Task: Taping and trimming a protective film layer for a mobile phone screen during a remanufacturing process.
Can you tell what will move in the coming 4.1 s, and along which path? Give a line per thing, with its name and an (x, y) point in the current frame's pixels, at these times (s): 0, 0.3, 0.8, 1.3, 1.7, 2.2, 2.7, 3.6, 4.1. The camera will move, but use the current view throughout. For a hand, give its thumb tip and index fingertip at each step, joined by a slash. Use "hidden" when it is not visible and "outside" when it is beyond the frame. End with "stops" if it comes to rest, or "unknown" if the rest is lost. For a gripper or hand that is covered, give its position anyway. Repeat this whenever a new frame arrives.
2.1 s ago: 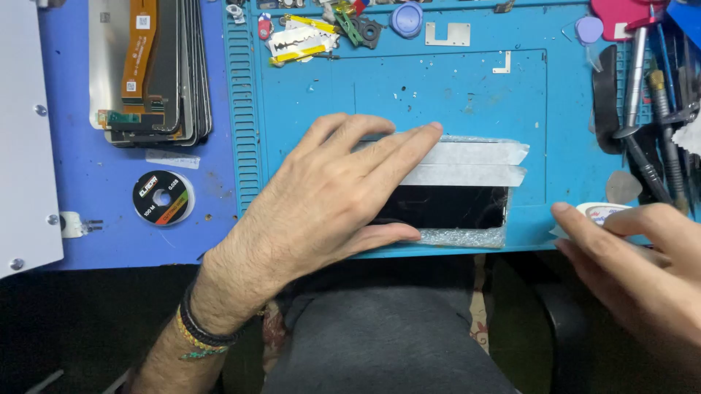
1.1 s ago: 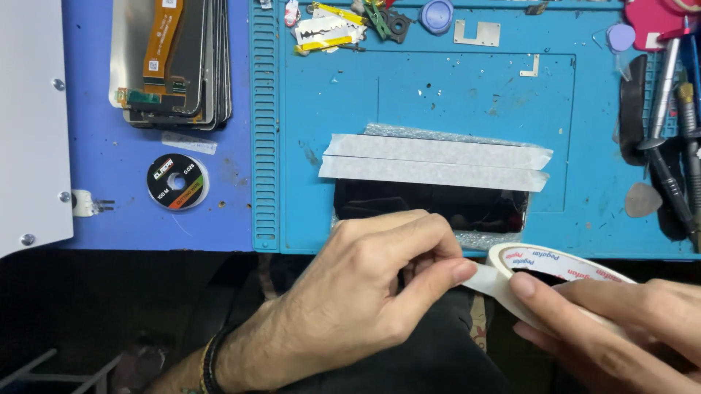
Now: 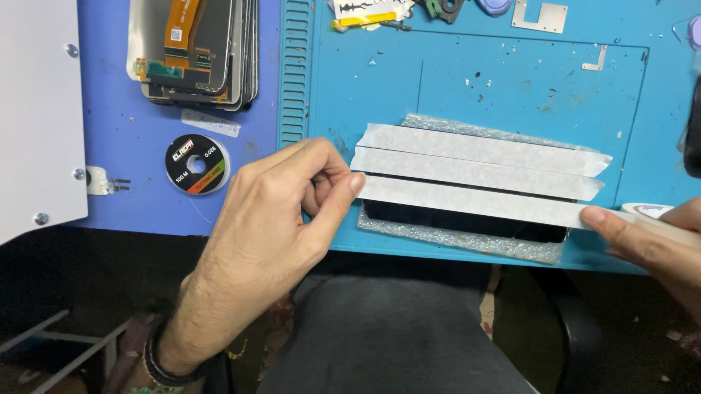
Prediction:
roll of white masking tape: (663, 221) (659, 218) (655, 217) (656, 217) (655, 218) (653, 219) (654, 221) (660, 219) (690, 209)
right hand: (598, 257)/(592, 225) (606, 254)/(585, 224) (606, 253)/(579, 224) (604, 261)/(578, 223) (606, 257)/(576, 220) (599, 256)/(576, 221) (601, 261)/(573, 226) (602, 252)/(583, 221) (612, 219)/(632, 244)

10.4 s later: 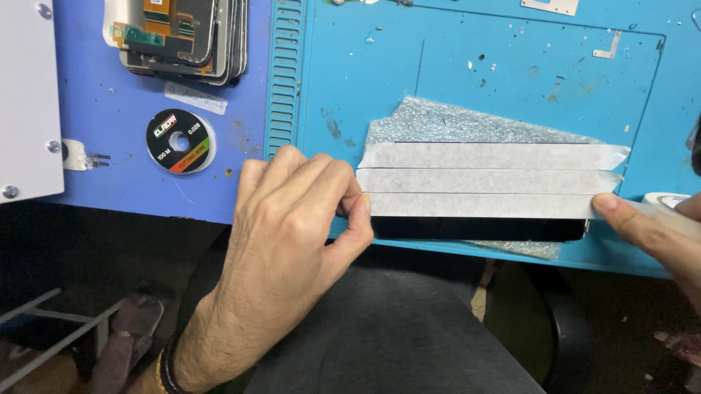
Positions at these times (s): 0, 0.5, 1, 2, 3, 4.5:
roll of white masking tape: hidden (660, 210) (661, 216) outside hidden (658, 313)
left hand: (364, 203)/(340, 213) (362, 204)/(345, 210) (340, 204)/(319, 191) (554, 311)/(600, 229) outside (616, 357)/(591, 335)

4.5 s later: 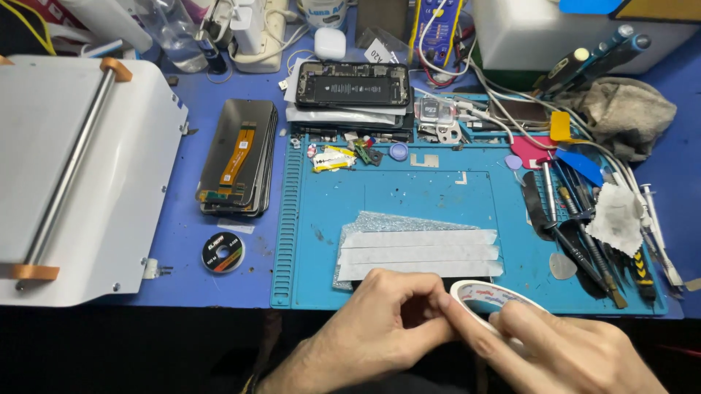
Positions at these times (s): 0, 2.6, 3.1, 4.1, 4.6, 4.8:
roll of white masking tape: (495, 306) (567, 300) (563, 299) (566, 303) (559, 301) (547, 299)
left hand: (459, 322)/(452, 319) (342, 308)/(326, 323) stops
right hand: (496, 348)/(461, 298) (541, 331)/(541, 333) (538, 334)/(538, 334) (536, 329)/(551, 351) (526, 327)/(543, 342) (523, 331)/(519, 324)

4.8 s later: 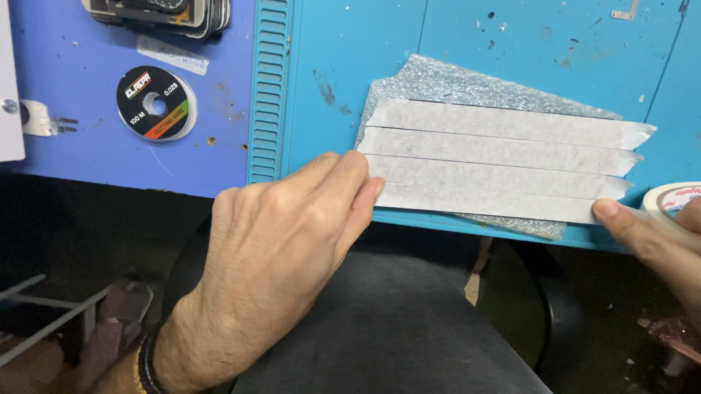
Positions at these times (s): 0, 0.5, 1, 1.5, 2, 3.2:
roll of white masking tape: (674, 207) (681, 204) (696, 215) outside outside outside
left hand: (378, 186)/(344, 198) (409, 252)/(393, 178) (504, 331)/(520, 204) (430, 325)/(465, 210) (624, 292)/(663, 260) (637, 231)/(641, 226)
right hand: (606, 235)/(599, 221) (620, 243)/(598, 206) (636, 254)/(601, 211) (654, 270)/(613, 217) (662, 264)/outside (596, 275)/(602, 250)

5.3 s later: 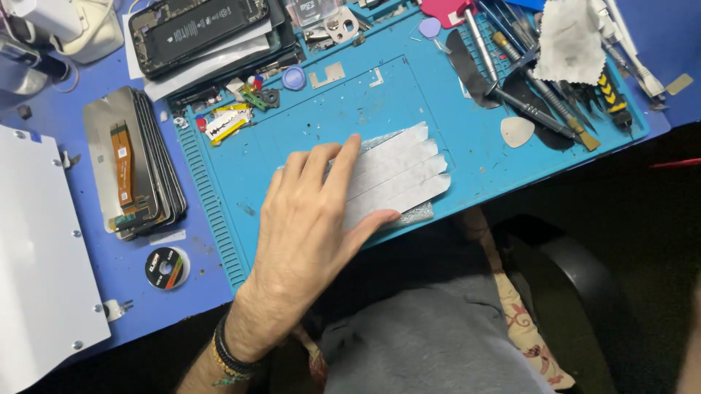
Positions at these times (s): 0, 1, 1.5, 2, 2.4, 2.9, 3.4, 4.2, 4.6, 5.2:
phone screen covered with tape strips: (372, 183) (339, 197) (364, 223) (334, 225) (310, 210) (216, 81) (172, 68) outside outside (185, 93)
left hand: (388, 217)/(350, 138) (330, 165)/(313, 150) (347, 205)/(321, 185) (317, 198)/(290, 177) (288, 183)/(278, 129) (194, 49)/(212, 28) (132, 45)/(166, 40) (257, 93)/(256, 106) (267, 106)/(265, 132) (154, 49)/(179, 5)

